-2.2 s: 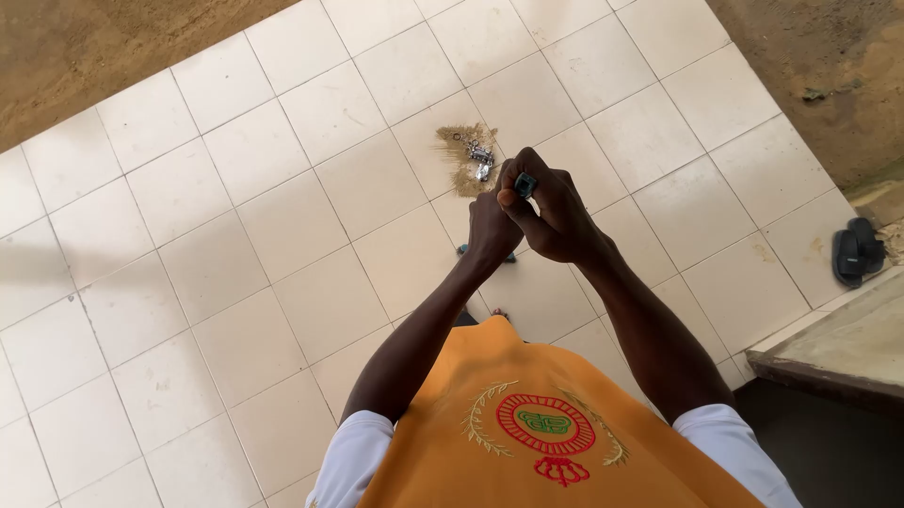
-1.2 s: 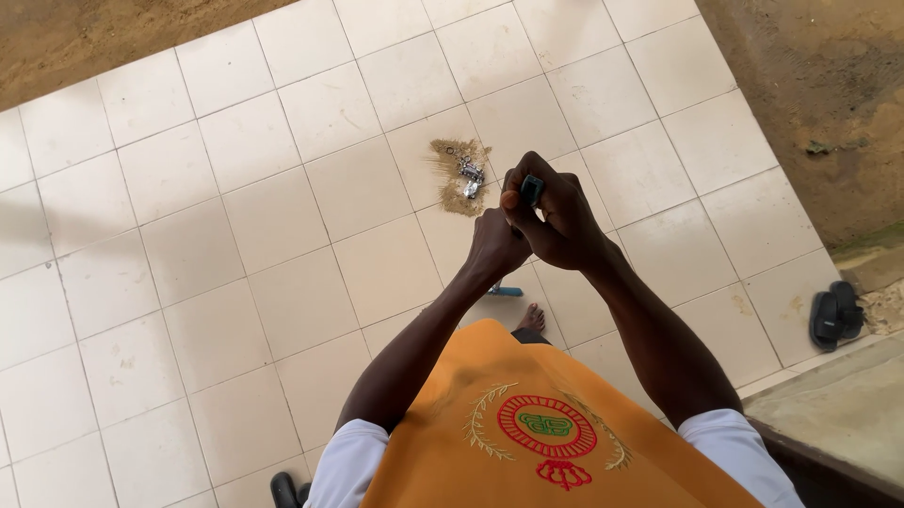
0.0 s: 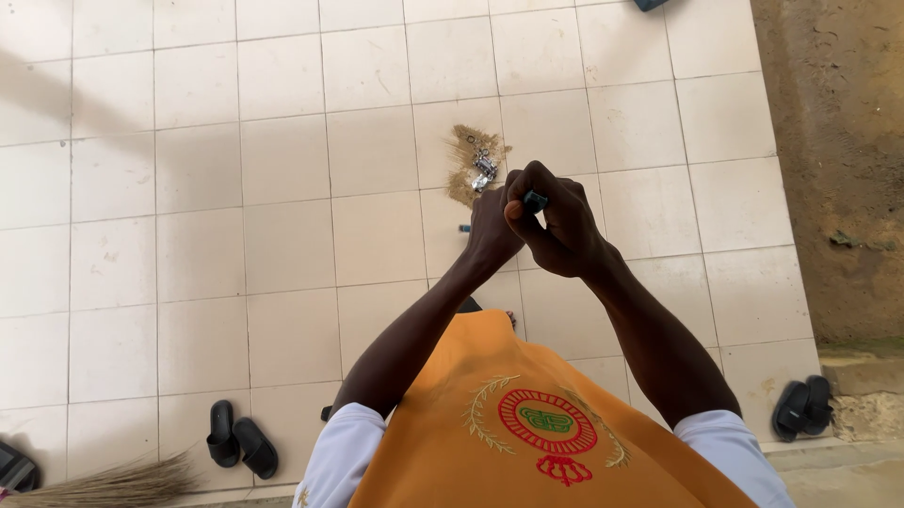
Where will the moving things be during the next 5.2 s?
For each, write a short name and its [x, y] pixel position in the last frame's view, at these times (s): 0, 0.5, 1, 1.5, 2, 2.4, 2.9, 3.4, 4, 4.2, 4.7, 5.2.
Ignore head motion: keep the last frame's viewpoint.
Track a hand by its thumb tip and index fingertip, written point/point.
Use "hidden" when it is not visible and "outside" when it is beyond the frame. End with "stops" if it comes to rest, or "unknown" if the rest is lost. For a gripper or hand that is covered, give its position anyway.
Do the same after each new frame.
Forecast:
teal broom with metal handle: [533, 203] [525, 192] [519, 191] [521, 165] [489, 166] [486, 157] [481, 165] [491, 202] [482, 217] [489, 219] [524, 228] [559, 242]
left hand: [535, 208]/[523, 208] [530, 216]/[518, 214] [527, 194]/[516, 195] [528, 201]/[517, 202] [497, 190]/[487, 189] [496, 191]/[485, 192] [498, 206]/[485, 207] [502, 219]/[491, 223] [498, 225]/[492, 217] [501, 233]/[494, 236] [531, 248]/[514, 258] [560, 267]/[546, 268]
right hand: [506, 203]/[522, 208] [494, 193]/[510, 195] [482, 188]/[500, 191] [479, 157]/[494, 159] [445, 165]/[463, 166] [441, 156]/[458, 155] [439, 166]/[455, 169] [443, 203]/[461, 200] [444, 228]/[458, 215] [450, 235]/[464, 217] [498, 252]/[503, 236] [536, 254]/[540, 243]

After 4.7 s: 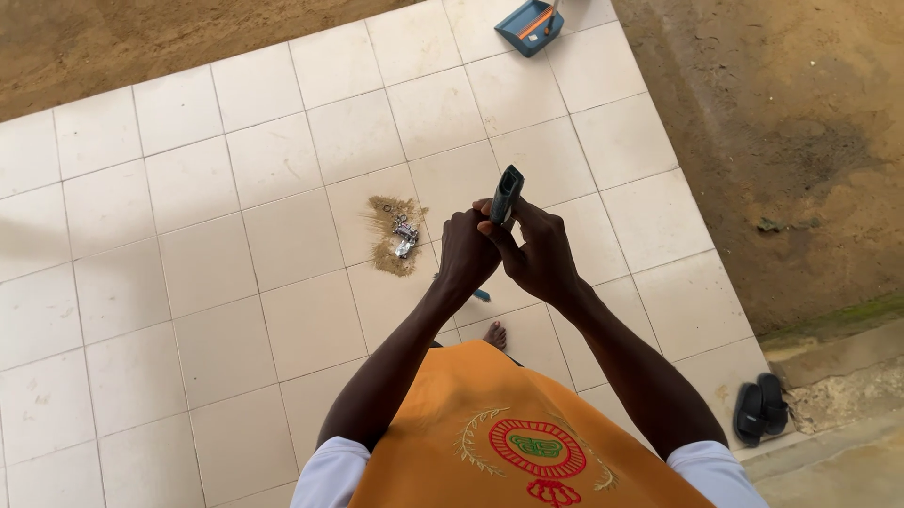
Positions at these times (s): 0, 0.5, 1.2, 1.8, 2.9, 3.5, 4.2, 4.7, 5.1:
teal broom with metal handle: [503, 202] [536, 212] [564, 179] [618, 127] [644, 93] [628, 72] [611, 38] [562, 50] [523, 70]
teal long-handled dustpan with orange comb: [531, 27] [531, 27] [531, 27] [531, 27] [531, 27] [531, 27] [531, 27] [512, 52] [490, 81]
left hand: [509, 223]/[494, 235] [538, 239]/[525, 242] [533, 226]/[547, 220] [584, 177]/[589, 170] [624, 154]/[628, 136] [589, 115]/[606, 89] [544, 64]/[519, 39] [532, 91]/[512, 79] [512, 108]/[501, 103]
right hand: [481, 222]/[485, 207] [517, 220]/[520, 210] [544, 170]/[549, 172] [608, 120]/[611, 123] [635, 91]/[636, 87] [607, 68]/[610, 68] [593, 41]/[592, 55] [537, 67]/[540, 79] [508, 91]/[510, 88]

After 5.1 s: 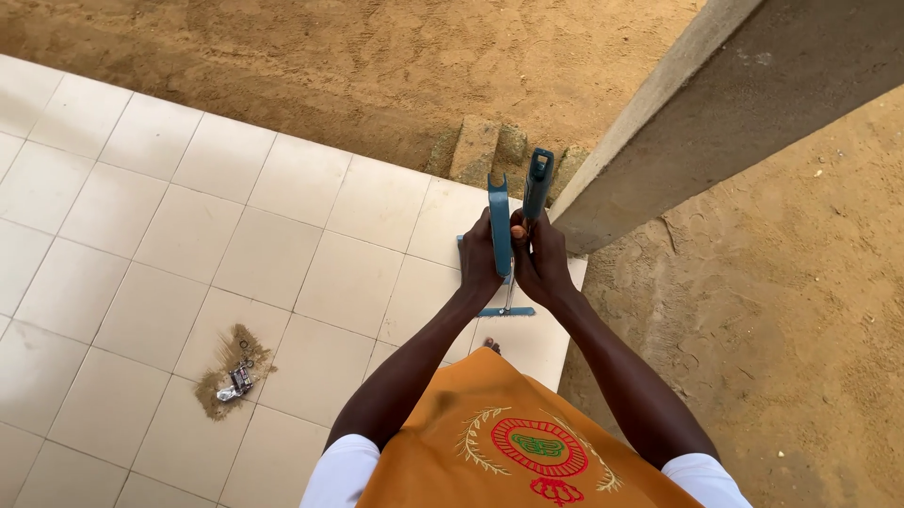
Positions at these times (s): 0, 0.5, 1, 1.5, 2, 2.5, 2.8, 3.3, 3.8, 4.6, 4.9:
teal broom with metal handle: [531, 210] [388, 289] [310, 370] [237, 320] [178, 317] [158, 339] [167, 392] [224, 462] [242, 498] [244, 460] [235, 459]
teal long-handled dustpan with orange comb: [496, 246] [382, 344] [335, 437] [267, 397] [225, 371] [254, 364] [279, 402] [347, 462] [357, 442] [327, 377] [305, 394]
left hand: [514, 232]/[505, 225] [396, 319]/[387, 302] [324, 389]/[325, 387] [260, 355]/[259, 350] [233, 346]/[228, 342] [264, 363]/[253, 362] [289, 393]/[279, 396] [335, 423]/[329, 425] [360, 413]/[362, 404] [370, 382]/[364, 383] [341, 407]/[345, 419]
right hand: [513, 225]/[516, 223] [389, 309]/[382, 303] [321, 392]/[298, 388] [260, 339]/[233, 342] [204, 334]/[195, 333] [180, 355]/[187, 348] [189, 404]/[196, 394] [249, 473]/[252, 457] [270, 501]/[271, 488] [268, 453]/[266, 451] [261, 453]/[264, 447]

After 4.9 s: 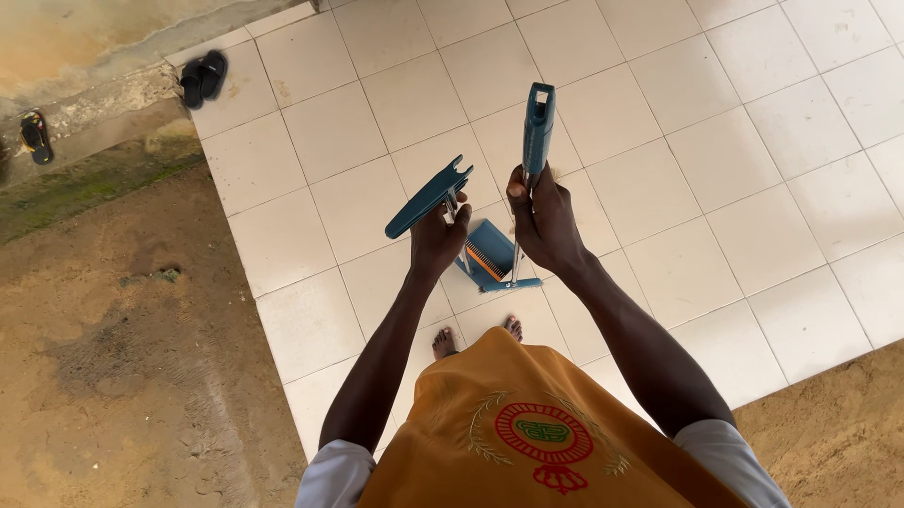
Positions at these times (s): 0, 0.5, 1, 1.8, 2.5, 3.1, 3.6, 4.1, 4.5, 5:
teal broom with metal handle: [533, 172] [534, 173] [526, 172] [539, 183] [539, 197] [532, 191] [520, 184] [546, 174] [548, 160] [525, 155]
teal long-handled dustpan with orange comb: [484, 254] [487, 248] [487, 240] [436, 282] stops
left hand: [467, 206]/[461, 195] [475, 209]/[454, 204] [490, 239]/[478, 234] [519, 227]/[522, 213] [537, 223]/[533, 217] [532, 225]/[529, 216] [534, 211]/[532, 204] [557, 193]/[541, 194] [547, 171]/[535, 163] [523, 170]/[521, 165]
right hand: [512, 183]/[513, 183] [510, 189]/[512, 192] [503, 182]/[508, 183] [506, 183]/[515, 179] [527, 184]/[535, 154] [510, 176]/[517, 163] [518, 167]/[502, 134] [586, 136]/[537, 134] [597, 154]/[548, 160] [546, 166]/[513, 169]

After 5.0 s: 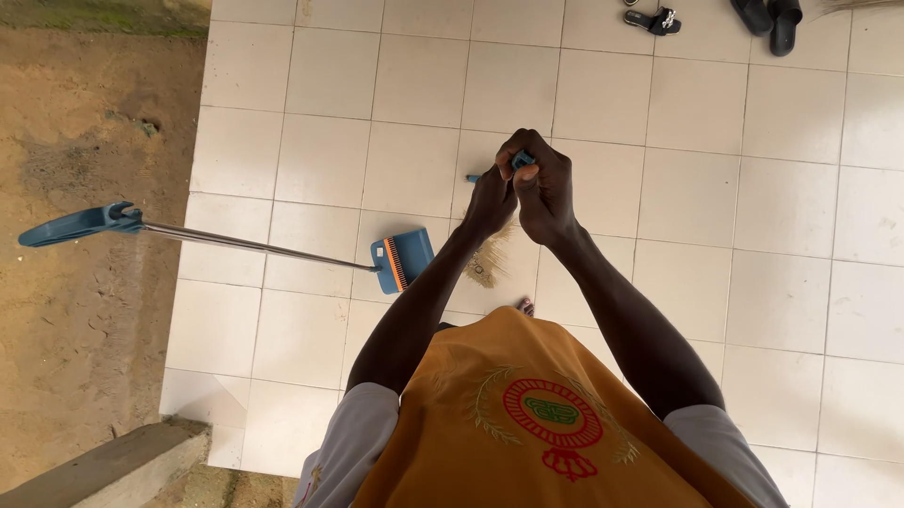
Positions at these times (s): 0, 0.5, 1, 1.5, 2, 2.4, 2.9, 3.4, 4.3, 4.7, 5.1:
teal broom with metal handle: [521, 162] [519, 149] [505, 153] [507, 147] [511, 147] [515, 153] [508, 161] [522, 156] [515, 159] [510, 165] [508, 168]
left hand: [517, 180]/[517, 174] [520, 177]/[517, 157] [512, 176]/[507, 165] [511, 170]/[510, 152] [512, 181]/[512, 161] [514, 185]/[515, 167] [526, 175]/[521, 165] [517, 184]/[516, 171] [517, 188]/[515, 167] [529, 182]/[517, 165] [518, 194]/[513, 181]
right hand: [528, 170]/[501, 164] [516, 147]/[499, 153] [506, 126]/[489, 136] [493, 144]/[478, 140] [500, 142]/[487, 149] [509, 144]/[493, 145] [494, 154]/[484, 153] [513, 148]/[494, 149] [506, 156]/[488, 158] [499, 161]/[487, 156] [497, 162]/[483, 166]

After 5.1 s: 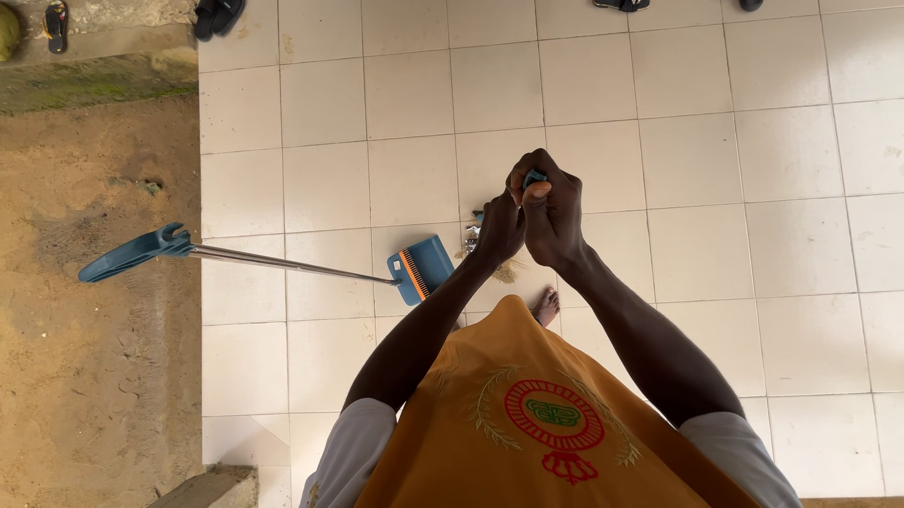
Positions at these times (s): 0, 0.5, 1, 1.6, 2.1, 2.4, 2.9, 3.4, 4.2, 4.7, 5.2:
teal broom with metal handle: [531, 181] [552, 183] [528, 175] [543, 176] [556, 173] [570, 179] [546, 173] [561, 185] [548, 178] [558, 180] [578, 175]
left hand: [538, 201]/[529, 188] [546, 192]/[539, 180] [534, 204]/[527, 203] [553, 182]/[536, 173] [547, 198]/[539, 185] [561, 196]/[548, 191] [561, 201]/[554, 196] [566, 204]/[556, 188] [540, 183]/[537, 177] [550, 200]/[544, 189] [552, 192]/[553, 179]
right hand: [539, 187]/[516, 189] [568, 190]/[537, 183] [530, 185]/[510, 184] [555, 186]/[528, 178] [573, 179]/[543, 178] [594, 188]/[557, 178] [549, 179]/[535, 178] [589, 162]/[560, 167] [565, 189]/[533, 183] [579, 184]/[547, 188] [624, 185]/[573, 185]

